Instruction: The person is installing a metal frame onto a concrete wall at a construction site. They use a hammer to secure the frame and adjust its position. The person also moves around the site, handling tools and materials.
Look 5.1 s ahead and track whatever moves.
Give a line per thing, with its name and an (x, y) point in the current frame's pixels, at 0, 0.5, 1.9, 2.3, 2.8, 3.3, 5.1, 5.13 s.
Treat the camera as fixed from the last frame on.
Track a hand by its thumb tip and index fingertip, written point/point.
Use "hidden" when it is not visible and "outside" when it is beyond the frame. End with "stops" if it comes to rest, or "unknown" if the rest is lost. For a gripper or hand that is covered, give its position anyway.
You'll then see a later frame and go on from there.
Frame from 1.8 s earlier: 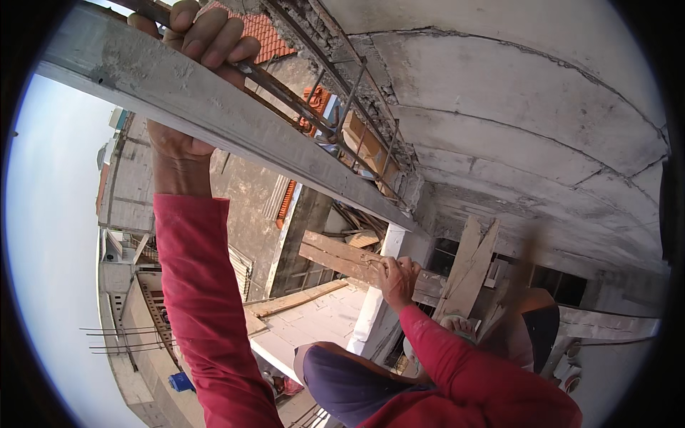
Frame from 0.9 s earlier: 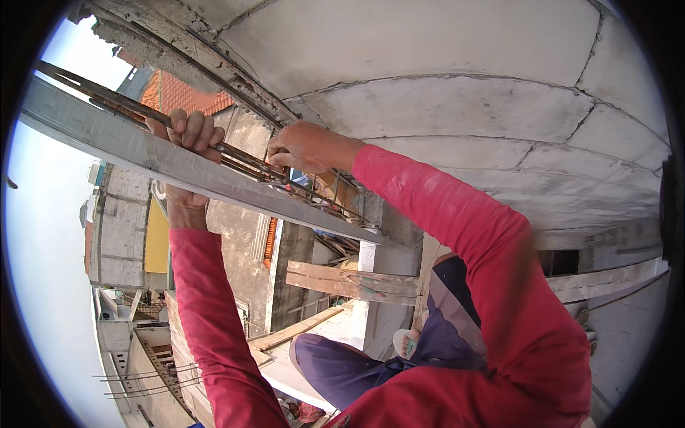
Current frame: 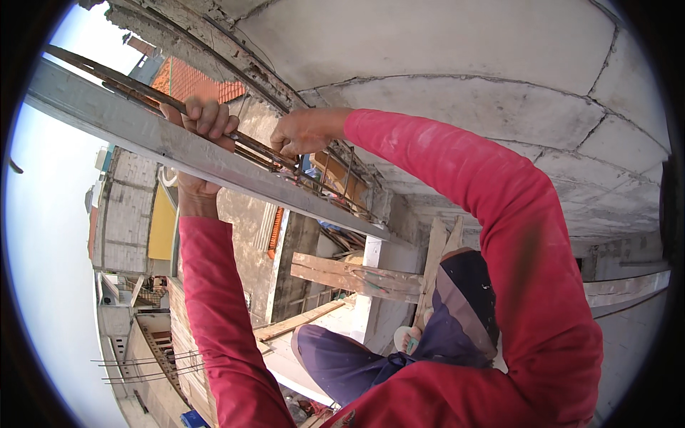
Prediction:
thin tie wire piece: (291, 163) (295, 168) (301, 170) (303, 173) (299, 176) (295, 173) (311, 165) (310, 166)
left hand: (162, 106)/(193, 119) (163, 106)/(196, 117) (164, 105)/(193, 117) (162, 107)/(193, 120) (162, 107)/(194, 118) (163, 106)/(195, 117) (175, 108)/(204, 118) (176, 107)/(203, 116)
right hand: (285, 157)/(282, 159) (304, 184)/(289, 151) (308, 183)/(301, 150) (313, 179)/(311, 170) (315, 188)/(317, 175) (307, 188)/(310, 176) (319, 172)/(320, 161) (318, 172)/(320, 162)

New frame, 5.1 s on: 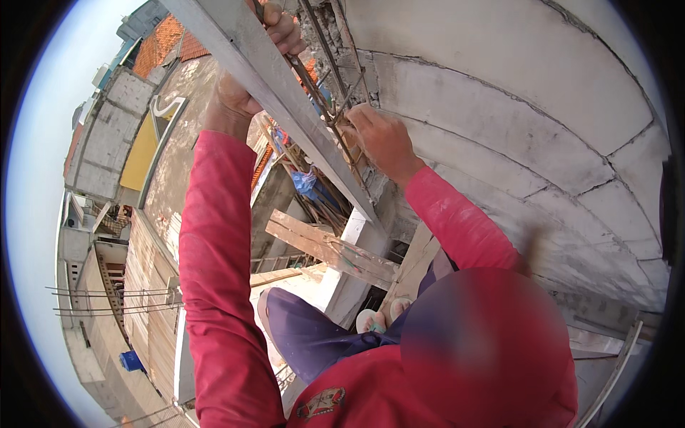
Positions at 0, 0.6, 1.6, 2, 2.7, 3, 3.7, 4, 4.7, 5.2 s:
green-handled steel pincers: (351, 259) (351, 259) (391, 247) (391, 130) (382, 135) (378, 147) (375, 143) (415, 153) (348, 110) (422, 176)
left hand: (243, 5)/(269, 25) (263, 19)/(277, 4) (267, 25)/(277, 22) (275, 24)/(278, 22) (260, 10)/(275, 26) outside/(267, 24) (242, 1)/(269, 23) (245, 5)/(271, 26) (253, 7)/(275, 25) (256, 11)/(275, 24)
right hand: (345, 128)/(352, 118) (367, 188)/(370, 188) (390, 259)/(392, 255) (408, 174)/(402, 155) (409, 160)/(398, 138) (389, 174)/(393, 154) (402, 165)/(393, 154) (405, 158)/(421, 141) (339, 122)/(354, 109) (409, 184)/(406, 181)

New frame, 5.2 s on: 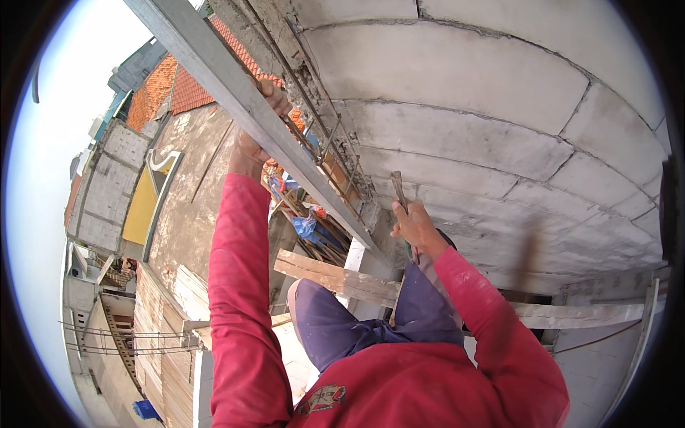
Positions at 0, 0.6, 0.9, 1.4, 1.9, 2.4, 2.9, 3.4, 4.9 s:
green-handled steel pincers: (402, 199) (388, 258) (363, 169) (363, 160) (360, 177) (358, 186) (361, 174) stops
right hand: (391, 207)/(390, 206) (394, 276)/(390, 262) (382, 192)/(367, 174) (374, 182)/(356, 164) (361, 189)/(367, 181) (363, 192)/(374, 194) (369, 187)/(380, 182) (370, 184)/(382, 167) (373, 188)/(385, 172)

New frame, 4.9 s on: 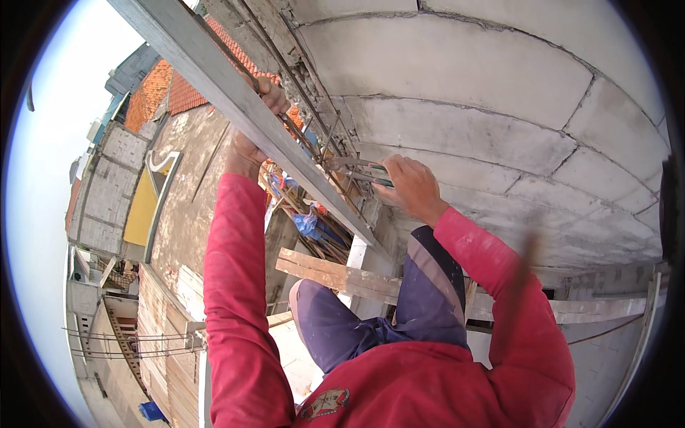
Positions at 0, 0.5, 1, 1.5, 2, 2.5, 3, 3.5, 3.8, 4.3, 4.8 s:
green-handled steel pincers: (362, 170) (357, 188) (360, 174) (356, 178) (357, 191) (361, 180) (392, 185) (388, 189) (378, 204) (356, 265) hidden
left hand: (241, 77)/(265, 93) (242, 78)/(264, 94) (240, 78)/(264, 93) (232, 77)/(255, 93) (234, 77)/(258, 93) (236, 75)/(260, 92) (237, 78)/(273, 77) (283, 182)/(284, 172) (353, 211)/(345, 207) (277, 256)/(284, 261) (359, 367)/(362, 368)
right hand: (374, 185)/(386, 169) (367, 192)/(368, 208) (373, 189)/(384, 176) (364, 196)/(377, 182) (362, 190)/(368, 208) (369, 185)/(378, 187) (391, 200)/(396, 204) (401, 210)/(403, 197) (407, 219)/(401, 205) (380, 269)/(370, 261) (374, 271)/(369, 265)

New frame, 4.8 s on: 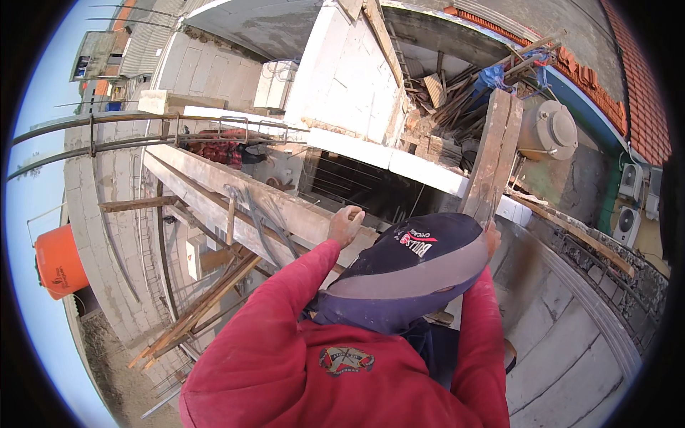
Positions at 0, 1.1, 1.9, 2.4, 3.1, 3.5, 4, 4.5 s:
thin tie wire piece: hidden hidden hidden (395, 182) (595, 16) (599, 83) (645, 285) (625, 340)
left hand: (363, 213)/(359, 210) (302, 277)/(300, 277) (320, 320)/(319, 319) (370, 183)/(328, 201) unknown
right hand: (482, 228)/(490, 221) (478, 231)/(484, 232) (476, 229)/(481, 229) (503, 180)/(522, 124) (635, 130)/(601, 115) (624, 194)/(601, 175) (631, 322)/(629, 302) (604, 351)/(604, 335)

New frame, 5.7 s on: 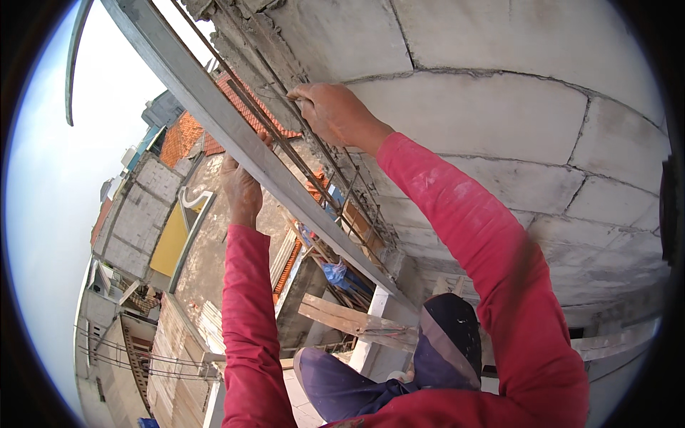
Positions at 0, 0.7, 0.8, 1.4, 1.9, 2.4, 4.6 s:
thin tie wire piece: (289, 102) (260, 107) (260, 104) (259, 100) hidden hidden hidden
left hand: (249, 145)/(249, 132) (251, 132)/(258, 110) (251, 132)/(258, 109) (260, 119)/(265, 107) (283, 120)/(281, 101) (290, 118)/(281, 92) (289, 72)/(292, 63)
right hand: (304, 107)/(295, 99) (271, 105)/(268, 102) (271, 102)/(267, 99) (256, 97)/(250, 98) (268, 114)/(259, 89) (269, 100)/(263, 88) unknown

